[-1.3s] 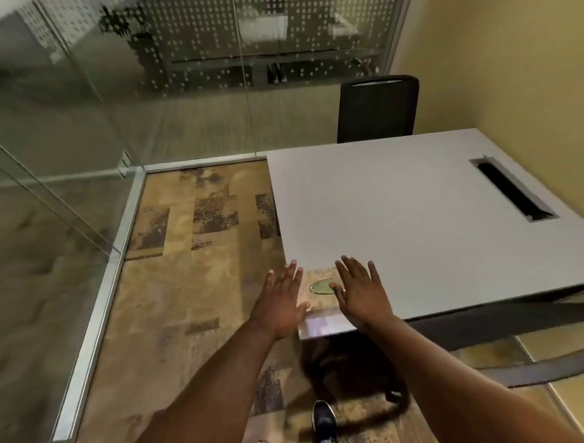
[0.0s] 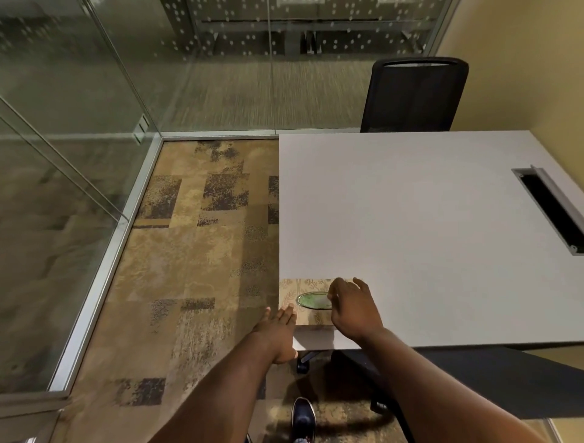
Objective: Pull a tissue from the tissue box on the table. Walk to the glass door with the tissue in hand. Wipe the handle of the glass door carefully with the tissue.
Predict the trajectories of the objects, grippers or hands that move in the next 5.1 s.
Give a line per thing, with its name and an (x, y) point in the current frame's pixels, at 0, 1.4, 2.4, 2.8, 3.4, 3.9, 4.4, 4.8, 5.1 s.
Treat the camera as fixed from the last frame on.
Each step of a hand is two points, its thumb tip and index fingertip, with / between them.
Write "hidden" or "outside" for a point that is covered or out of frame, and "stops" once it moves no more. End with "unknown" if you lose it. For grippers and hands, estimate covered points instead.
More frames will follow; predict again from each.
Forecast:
white tissue: hidden (81, 307) outside outside outside outside outside outside outside
left hand: (296, 349)/(294, 309) (71, 308)/(80, 311) outside outside unknown
right hand: (340, 300)/(334, 297) (84, 293)/(88, 275) outside outside outside outside outside outside outside

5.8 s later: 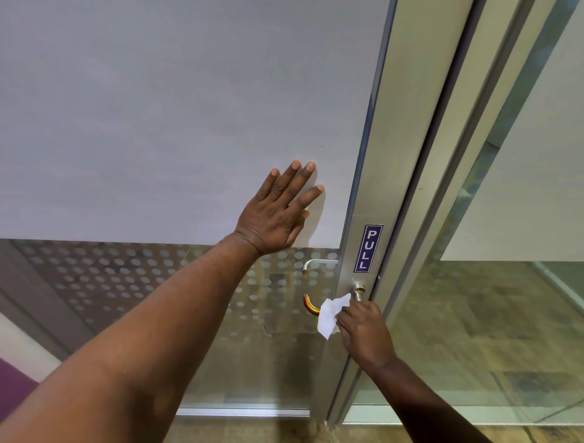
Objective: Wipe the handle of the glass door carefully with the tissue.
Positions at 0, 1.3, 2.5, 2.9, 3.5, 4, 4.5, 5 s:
white tissue: (331, 314) (303, 293) (296, 293) (308, 300) (308, 312) (333, 319) (362, 310) (366, 312)
right hand: (343, 329)/(337, 320) (316, 284)/(320, 293) (297, 300)/(294, 292) (311, 320)/(306, 308) (319, 320)/(316, 311) (345, 323)/(342, 307) (370, 308)/(367, 302) (378, 310)/(371, 299)

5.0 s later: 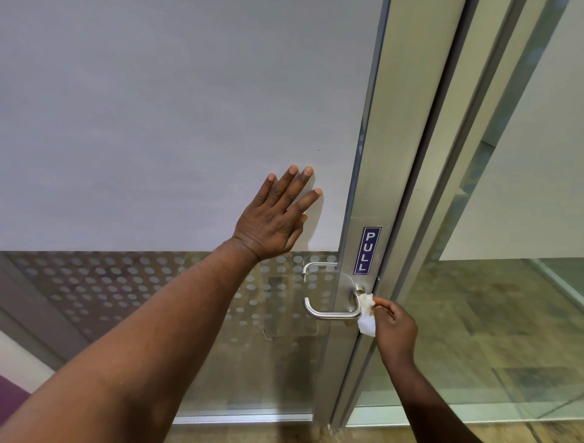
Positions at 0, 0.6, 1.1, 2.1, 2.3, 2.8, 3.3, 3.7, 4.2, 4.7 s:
white tissue: (367, 314) (365, 299) (361, 297) (357, 309) (359, 311) (381, 317) (376, 321) (370, 303) (363, 301) (360, 307)
right hand: (379, 312)/(371, 301) (362, 297)/(360, 294) (356, 294)/(358, 291) (356, 309)/(355, 302) (358, 314)/(355, 306) (386, 321)/(382, 313) (380, 318)/(380, 301) (373, 304)/(379, 303) (367, 304)/(365, 300) (361, 312)/(359, 305)

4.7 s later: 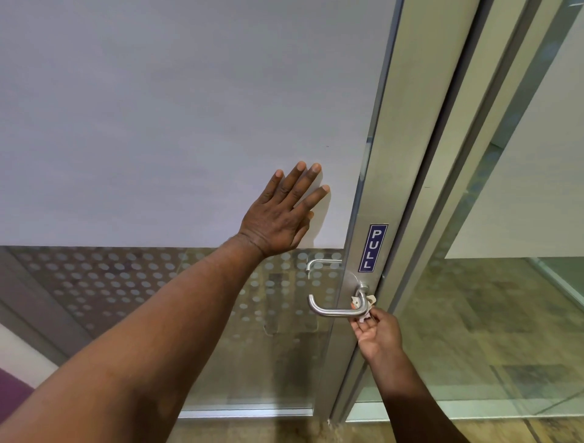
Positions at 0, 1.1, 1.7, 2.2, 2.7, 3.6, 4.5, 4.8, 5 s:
white tissue: (363, 305) (312, 300) (304, 315) (333, 329) (354, 328) (366, 320) (303, 299) (325, 311) (359, 310)
left hand: (306, 208)/(322, 176) (305, 210)/(320, 177) (303, 210)/(319, 178) (333, 268)/(338, 256) (350, 330)/(355, 311) (329, 300)/(330, 306) (298, 191)/(304, 153) stops
right hand: (365, 310)/(362, 303) (304, 315)/(309, 304) (296, 327)/(298, 307) (337, 345)/(334, 320) (356, 333)/(356, 322) (366, 324)/(377, 326) (305, 305)/(301, 296) (330, 323)/(324, 309) (363, 322)/(360, 306)

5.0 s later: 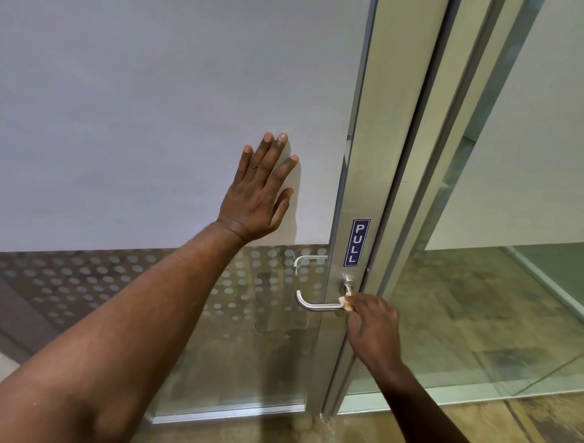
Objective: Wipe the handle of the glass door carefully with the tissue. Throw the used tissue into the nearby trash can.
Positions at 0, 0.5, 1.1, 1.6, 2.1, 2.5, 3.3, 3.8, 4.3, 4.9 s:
white tissue: (346, 302) (348, 292) (354, 285) (352, 288) (346, 299) (348, 300) (329, 307) (223, 354) (71, 422) outside
left hand: (284, 184)/(287, 148) (284, 184)/(287, 147) (283, 183)/(287, 148) (284, 183)/(286, 146) (284, 182)/(287, 146) (284, 183)/(288, 146) (297, 295)/(299, 273) (216, 367)/(212, 344) (66, 437)/(65, 428) outside
right hand: (350, 313)/(347, 299) (357, 299)/(349, 286) (356, 292)/(357, 281) (357, 295)/(355, 285) (344, 307)/(346, 298) (344, 311)/(343, 301) (329, 318)/(330, 307) (224, 366)/(219, 351) (73, 439)/(63, 429) outside

